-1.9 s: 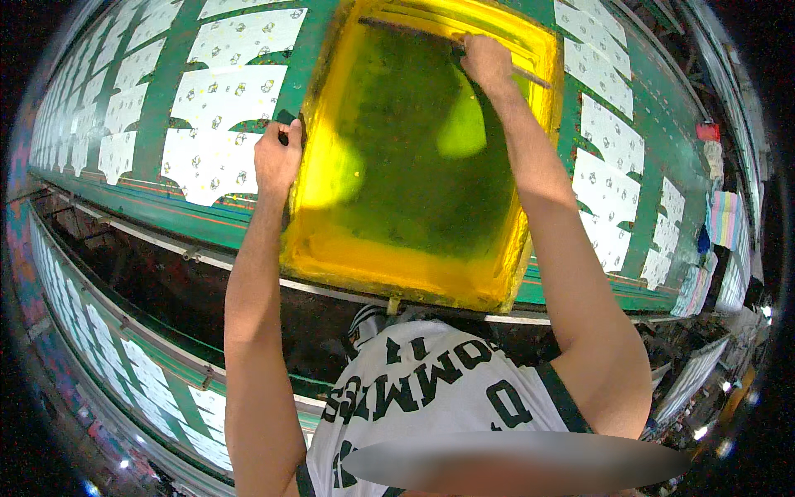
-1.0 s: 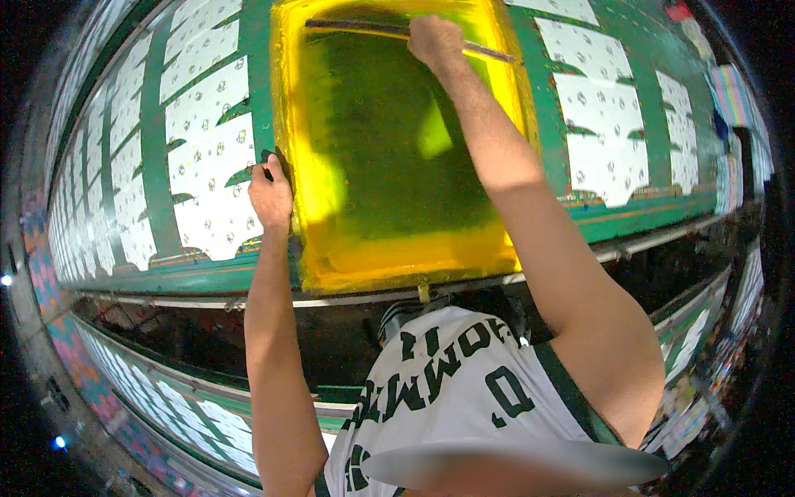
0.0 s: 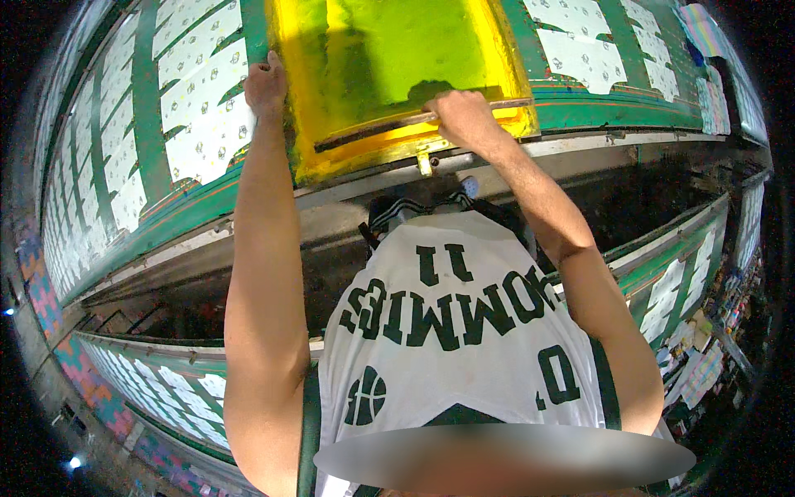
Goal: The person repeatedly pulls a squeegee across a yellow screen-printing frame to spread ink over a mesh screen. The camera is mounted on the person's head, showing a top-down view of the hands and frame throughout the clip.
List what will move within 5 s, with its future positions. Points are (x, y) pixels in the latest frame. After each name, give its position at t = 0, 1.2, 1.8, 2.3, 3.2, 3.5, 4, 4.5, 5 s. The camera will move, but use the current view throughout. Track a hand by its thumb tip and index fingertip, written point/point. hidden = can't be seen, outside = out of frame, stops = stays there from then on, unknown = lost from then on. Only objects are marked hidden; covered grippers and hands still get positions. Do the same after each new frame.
yellow screen-printing frame: (395, 43) (420, 17) (568, 28) (573, 40) (571, 34) (567, 28) (559, 28) (559, 35) (567, 45)
wooden squeegee: (422, 119) (434, 146) (593, 125) (589, 122) (599, 109) (567, 26) outside outside (589, 69)
left hand: (274, 55)/(267, 70) (263, 62)/(255, 75) (468, 15)/(459, 18) (481, 19)/(464, 23) (497, 14)/(483, 24) (496, 17)/(482, 27) (495, 21)/(481, 29) (493, 21)/(479, 29) (494, 17)/(475, 23)
right hand: (446, 123)/(434, 114) (530, 70)/(538, 62) (628, 89)/(630, 76) (627, 91)/(629, 78) (607, 115)/(603, 104) (575, 36)/(566, 23) outside outside (598, 72)/(586, 63)

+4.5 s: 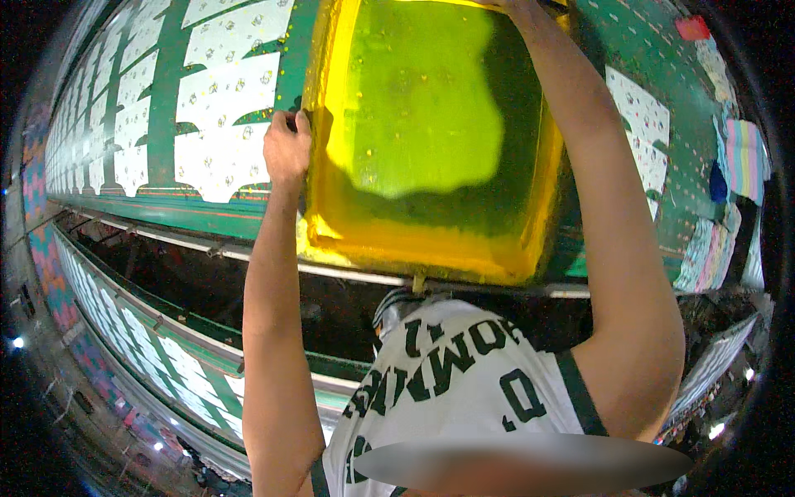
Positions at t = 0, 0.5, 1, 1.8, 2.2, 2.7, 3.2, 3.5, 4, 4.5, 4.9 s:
yellow screen-printing frame: (432, 122) (440, 138) (437, 137) (450, 120) (457, 108) (478, 108) (605, 151) (631, 173) (632, 186) (619, 195) (611, 180)
wooden squeegee: (484, 2) (455, 181) (442, 233) (425, 253) (430, 251) (431, 262) (560, 264) (596, 270) (601, 265) (594, 265) (613, 272)
left hand: (302, 114)/(293, 120) (308, 106)/(298, 109) (309, 102)/(298, 105) (297, 102)/(282, 108) (294, 104)/(279, 111) (290, 98)/(282, 108) (466, 98)/(451, 95) (536, 128)/(519, 127) (545, 126)/(522, 122) (543, 132)/(515, 125) (554, 136)/(531, 135)
right hand: outside (467, 188)/(457, 170) (452, 237)/(446, 221) (528, 222)/(542, 212) (534, 227)/(546, 218) (565, 245)/(581, 231) (635, 242)/(644, 231) (650, 248)/(657, 239) (658, 243)/(663, 234) (650, 241)/(657, 229) (615, 292)/(617, 269)

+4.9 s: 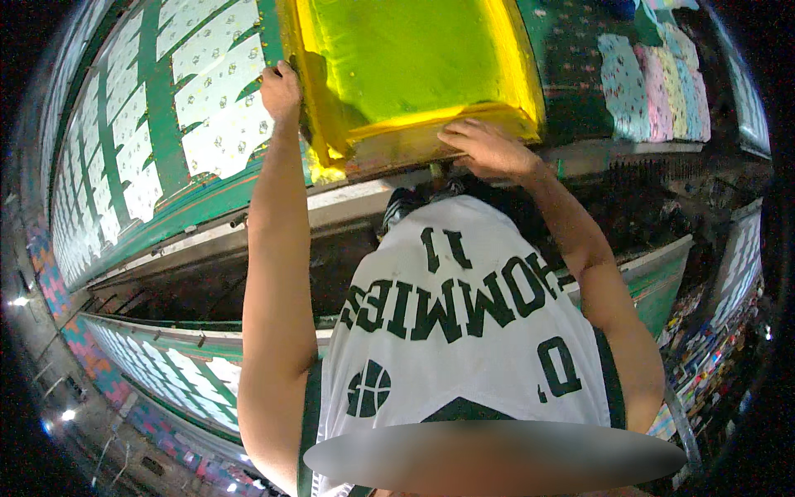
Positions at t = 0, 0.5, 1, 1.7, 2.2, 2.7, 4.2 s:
yellow screen-printing frame: (407, 52) (394, 40) (397, 35) (401, 51) (404, 57) (406, 51) (318, 112)
wooden squeegee: (437, 140) (421, 73) outside outside (434, 120) (436, 138) (440, 221)
left hand: (283, 62)/(279, 73) (283, 62)/(284, 75) (281, 66)/(281, 80) (280, 63)/(279, 78) (281, 57)/(279, 69) (277, 56)/(273, 70) (204, 271)/(216, 259)
right hand: (461, 164)/(443, 134) (442, 86)/(426, 63) outside outside (452, 125)/(438, 107) (452, 149)/(442, 133) (474, 99)/(469, 69)

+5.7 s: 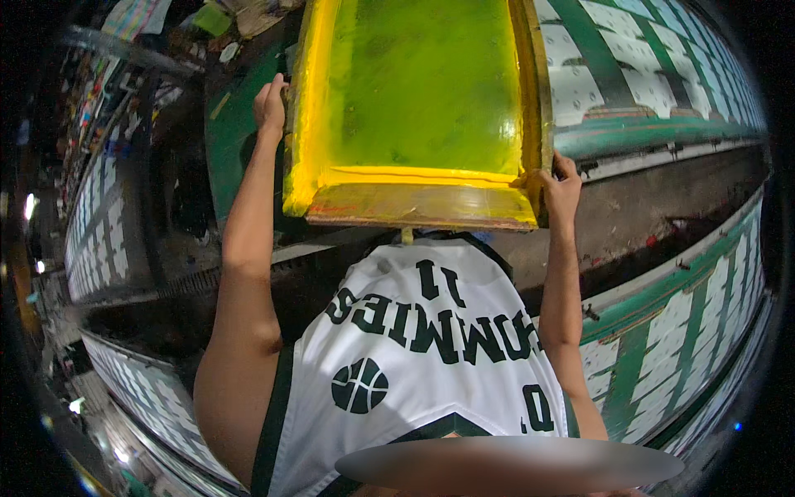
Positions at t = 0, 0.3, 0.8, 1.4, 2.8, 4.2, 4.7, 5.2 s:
yellow screen-printing frame: (420, 93) (397, 121) (381, 117) (392, 135) (387, 106) (391, 124) (390, 111) (395, 106)
wooden squeegee: (420, 207) (422, 234) (406, 225) (420, 202) (429, 197) (390, 77) (424, 180) (420, 201)
left hand: (282, 68)/(289, 79) (257, 134)/(264, 142) (266, 139)/(269, 149) (277, 130)/(278, 139) (291, 130)/(291, 138) (289, 136)/(289, 143) (295, 130)/(292, 138) (293, 133)/(283, 141)
right hand: (540, 172)/(553, 149) (519, 177)/(524, 150) (502, 168)/(504, 148) (498, 137)/(504, 121) (436, 201)/(419, 182) (395, 82)/(396, 78) (429, 184)/(423, 177) (442, 206)/(434, 186)

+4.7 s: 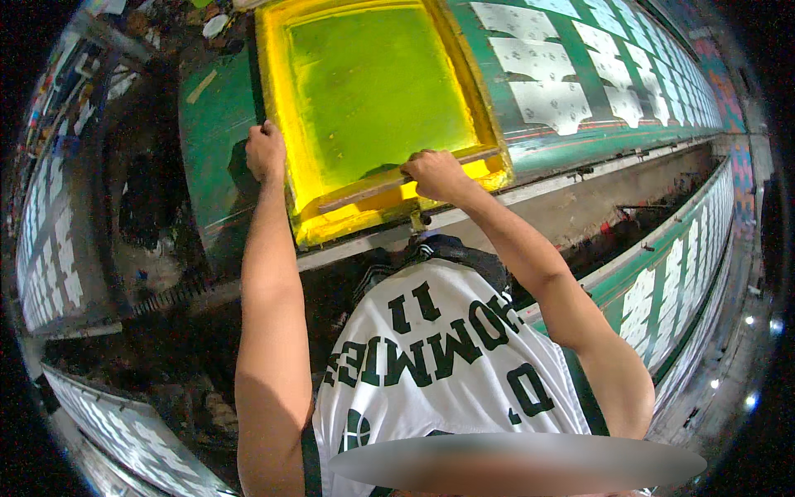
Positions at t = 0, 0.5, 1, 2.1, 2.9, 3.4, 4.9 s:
yellow screen-printing frame: (375, 106) (375, 100) (382, 93) (529, 70) (526, 82) (540, 81) (528, 81)
wooden squeegee: (412, 179) (411, 201) (410, 205) (560, 155) (572, 157) (569, 154) (508, 26)
left hand: (270, 123)/(263, 132) (265, 126)/(252, 135) (256, 133)/(248, 144) (437, 73)/(423, 78) (465, 78)/(448, 84) (474, 73)/(461, 80) (463, 76)/(454, 90)
right hand: (421, 182)/(414, 176) (437, 206)/(427, 185) (480, 143)/(488, 128) (593, 119)/(592, 108) (602, 138)/(598, 123) (585, 158)/(575, 142) (518, 27)/(515, 26)

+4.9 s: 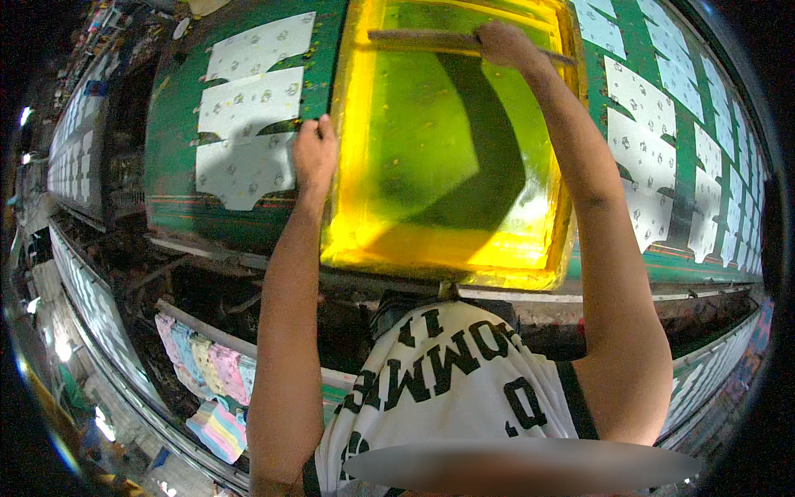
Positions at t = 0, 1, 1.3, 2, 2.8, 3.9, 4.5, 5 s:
yellow screen-printing frame: (457, 130) (462, 125) (460, 121) (470, 129) (631, 171) (619, 168) (625, 194) (631, 197)
wooden squeegee: (472, 42) (457, 239) (453, 261) (450, 257) (602, 266) (624, 275) (631, 248) (626, 256)
left hand: (328, 117)/(322, 131) (335, 110)/(330, 122) (328, 113)/(318, 123) (316, 115)/(307, 124) (527, 131)/(517, 133) (549, 135)/(533, 135) (566, 138)/(544, 133) (573, 146)/(556, 145)
right hand: (483, 46)/(484, 44) (481, 253)/(472, 238) (484, 291)/(474, 260) (562, 237)/(579, 216) (662, 247)/(667, 236) (637, 297)/(636, 278) (641, 257)/(642, 247) (632, 262)/(635, 244)

